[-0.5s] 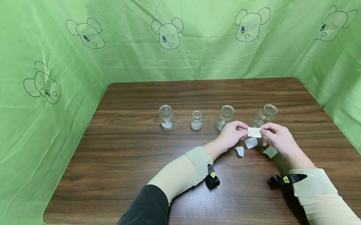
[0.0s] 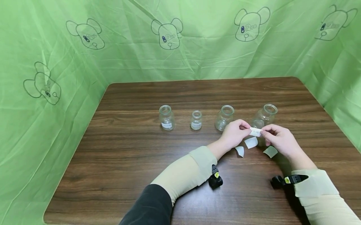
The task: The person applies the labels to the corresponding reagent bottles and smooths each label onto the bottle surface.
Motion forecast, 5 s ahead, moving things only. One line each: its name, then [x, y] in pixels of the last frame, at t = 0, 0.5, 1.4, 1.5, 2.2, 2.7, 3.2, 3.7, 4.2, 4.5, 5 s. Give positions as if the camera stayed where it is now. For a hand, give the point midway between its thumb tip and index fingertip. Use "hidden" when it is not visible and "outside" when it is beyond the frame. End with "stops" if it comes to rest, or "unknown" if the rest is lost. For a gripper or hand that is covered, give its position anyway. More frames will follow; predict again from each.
small white adhesive label: [256, 132] [262, 131] [266, 128] [267, 128] [267, 128] [266, 126] [266, 126] [265, 125] stops
left hand: [251, 130] [258, 131] [261, 127] [261, 127] [262, 127] [260, 125] [260, 125] [259, 123] [259, 123] [258, 123] [261, 116]
right hand: [262, 133] [268, 132] [273, 129] [273, 128] [275, 128] [273, 127] [274, 126] [273, 125] [274, 122] [272, 118] [272, 119]

